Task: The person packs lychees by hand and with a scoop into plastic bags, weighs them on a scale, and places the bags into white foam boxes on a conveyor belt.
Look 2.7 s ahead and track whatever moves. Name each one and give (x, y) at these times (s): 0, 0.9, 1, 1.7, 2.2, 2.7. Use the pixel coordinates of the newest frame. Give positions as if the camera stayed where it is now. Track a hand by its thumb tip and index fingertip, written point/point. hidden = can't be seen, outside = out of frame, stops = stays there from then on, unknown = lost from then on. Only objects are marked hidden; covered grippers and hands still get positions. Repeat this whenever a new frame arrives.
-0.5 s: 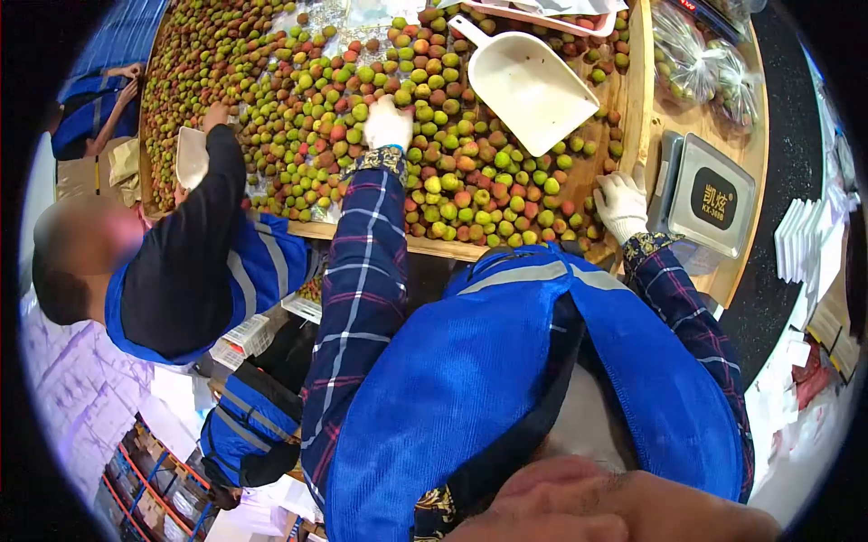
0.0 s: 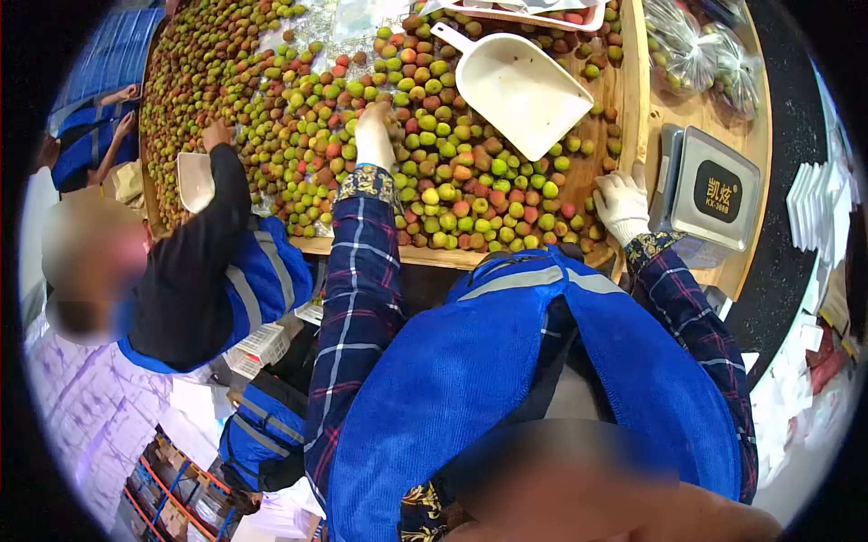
left hand: (385, 107)/(393, 108) (415, 81)/(405, 76) (434, 80)/(430, 74) (477, 95)/(474, 95) (499, 114)/(495, 112) (512, 123)/(516, 107)
right hand: (600, 191)/(601, 179) (601, 191)/(602, 182) (600, 192)/(601, 184) (602, 195)/(603, 188) (603, 198)/(606, 193) (605, 201)/(609, 199)

